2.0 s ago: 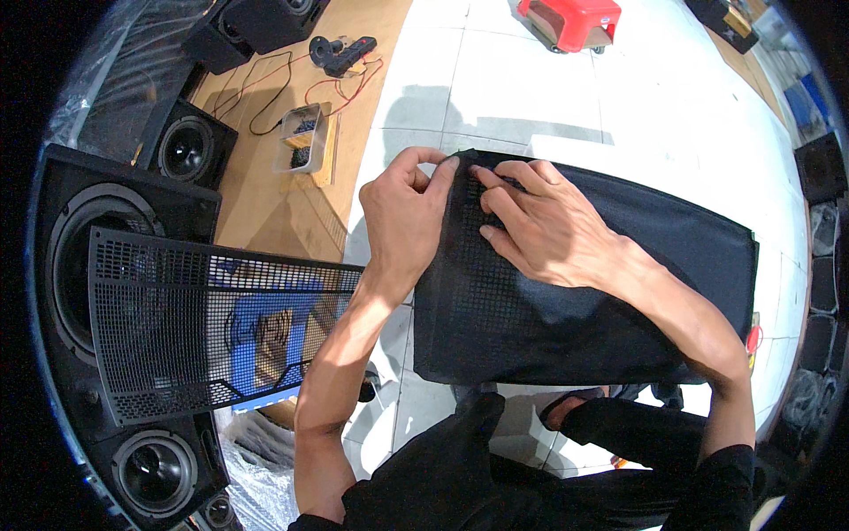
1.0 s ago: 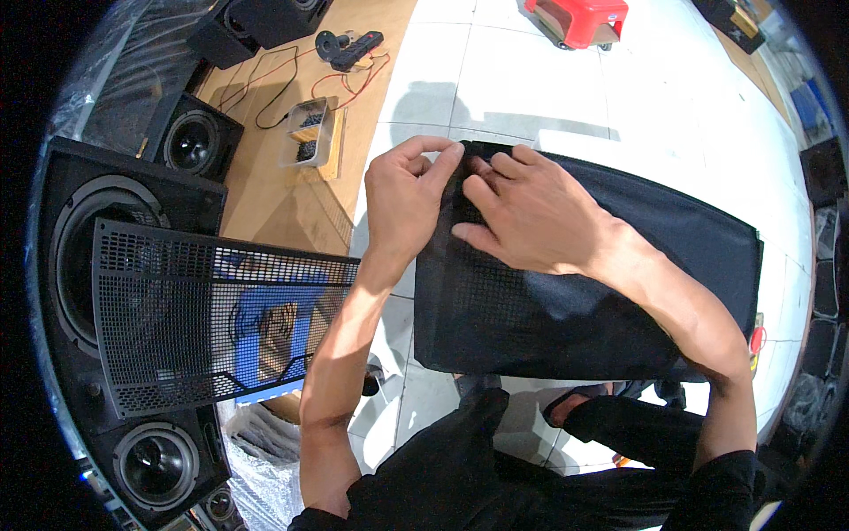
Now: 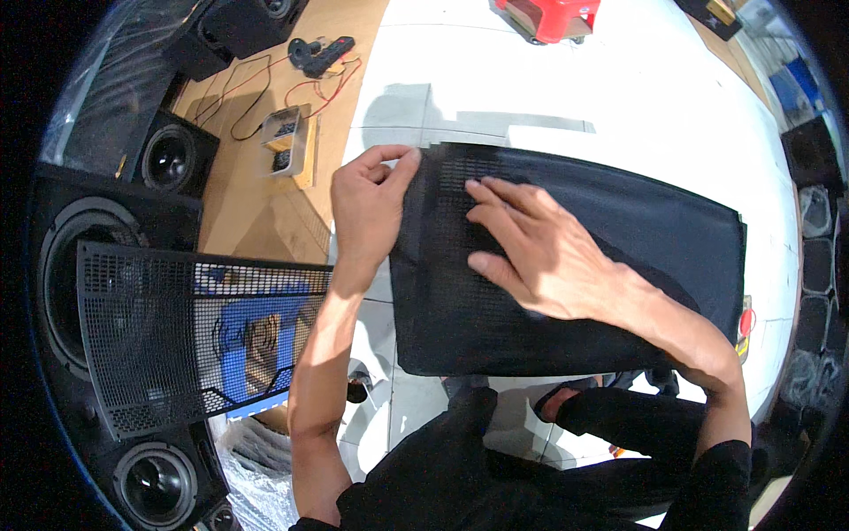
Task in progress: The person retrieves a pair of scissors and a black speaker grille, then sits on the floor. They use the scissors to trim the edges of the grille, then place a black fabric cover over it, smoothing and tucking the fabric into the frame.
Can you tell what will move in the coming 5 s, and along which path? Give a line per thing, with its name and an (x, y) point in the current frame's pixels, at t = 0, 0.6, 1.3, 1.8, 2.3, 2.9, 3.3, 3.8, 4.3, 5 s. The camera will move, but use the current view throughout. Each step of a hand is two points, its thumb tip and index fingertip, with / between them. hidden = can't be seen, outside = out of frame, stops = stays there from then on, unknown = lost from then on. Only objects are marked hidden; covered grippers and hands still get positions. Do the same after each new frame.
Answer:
black fabric grille cover: (568, 265) (580, 274) (577, 278) (585, 272) (613, 267) (628, 271) (618, 275) (619, 261) (625, 259) (639, 262)
left hand: (414, 153)/(414, 156) (518, 243)/(512, 197) (511, 288)/(500, 238) (503, 294)/(502, 232) (576, 347)/(600, 287) (559, 355)/(592, 300) (557, 356)/(589, 299) (559, 353)/(590, 295) (555, 355)/(580, 296) (593, 345)/(622, 276)
right hand: (477, 263)/(488, 211) (542, 230)/(540, 178) (484, 211)/(474, 165) (638, 238)/(635, 193) (636, 324)/(647, 263) (647, 297)/(654, 244) (589, 210)/(580, 174) (706, 213)/(700, 206) (701, 212)/(695, 201) (730, 240)/(733, 239)

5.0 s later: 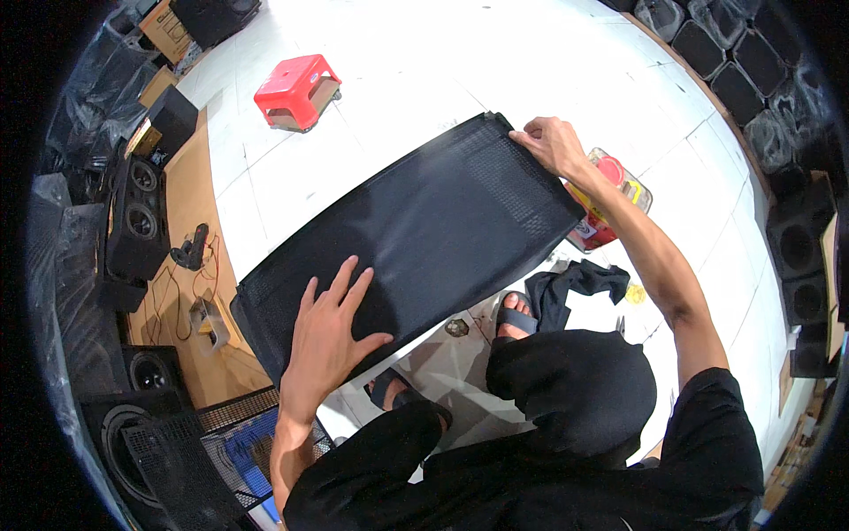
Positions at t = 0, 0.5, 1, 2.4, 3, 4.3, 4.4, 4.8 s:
left hand: (392, 333)/(372, 274) (480, 187)/(470, 161) (524, 189)/(498, 149) (512, 157)/(503, 136) (506, 149)/(498, 132) (557, 215)/(536, 192) (558, 216)/(535, 193) (559, 221)/(534, 200)
right hand: (514, 137)/(528, 129) (494, 124)/(496, 116) (516, 138)/(523, 126) (509, 124)/(512, 120) (511, 126)/(511, 124) (491, 141)/(501, 129) (490, 143)/(501, 129) (500, 151)/(510, 135)

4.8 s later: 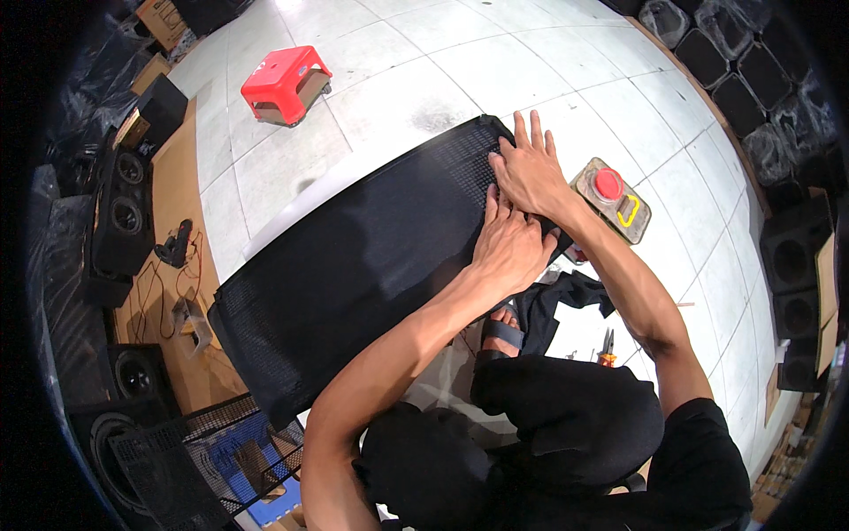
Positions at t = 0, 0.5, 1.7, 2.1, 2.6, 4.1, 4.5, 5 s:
left hand: (552, 236)/(527, 211) (550, 237)/(526, 209) (553, 235)/(532, 206) (556, 229)/(538, 185) (444, 247)/(440, 230) (308, 447)/(286, 438) (299, 401)/(261, 379) (251, 350)/(261, 351)
right hand: (492, 157)/(504, 139) (486, 151)/(500, 131) (501, 158)/(512, 141) (529, 155)/(534, 144) (635, 282)/(619, 286) (494, 309)/(481, 277) (485, 306)/(472, 271) (278, 332)/(273, 317)

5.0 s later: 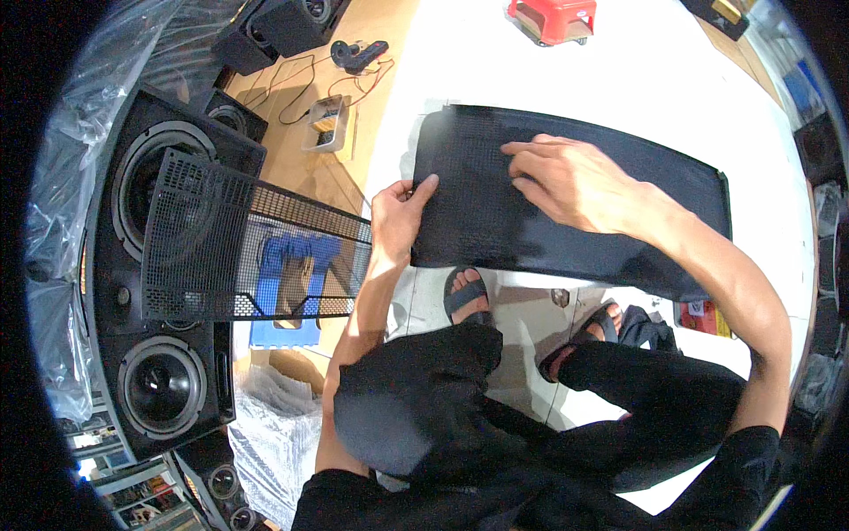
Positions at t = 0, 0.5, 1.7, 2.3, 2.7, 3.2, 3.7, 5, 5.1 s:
black fabric grille cover: (568, 206) (562, 210) (555, 205) (554, 206) (562, 206) (569, 209) (585, 208) (640, 219) (640, 219)
left hand: (428, 179)/(423, 189) (419, 189)/(418, 198) (414, 190)/(417, 197) (409, 190)/(413, 197) (408, 196)/(410, 199) (406, 196)/(388, 185) (532, 287)/(527, 237) (485, 255)/(494, 230) (473, 250)/(484, 227)
right hand: (525, 183)/(524, 167) (464, 156)/(459, 134) (459, 156)/(459, 140) (457, 162)/(462, 148) (480, 142)/(485, 130) (528, 148)/(533, 139) (649, 166)/(642, 157) (753, 248)/(754, 233) (757, 320)/(751, 310)

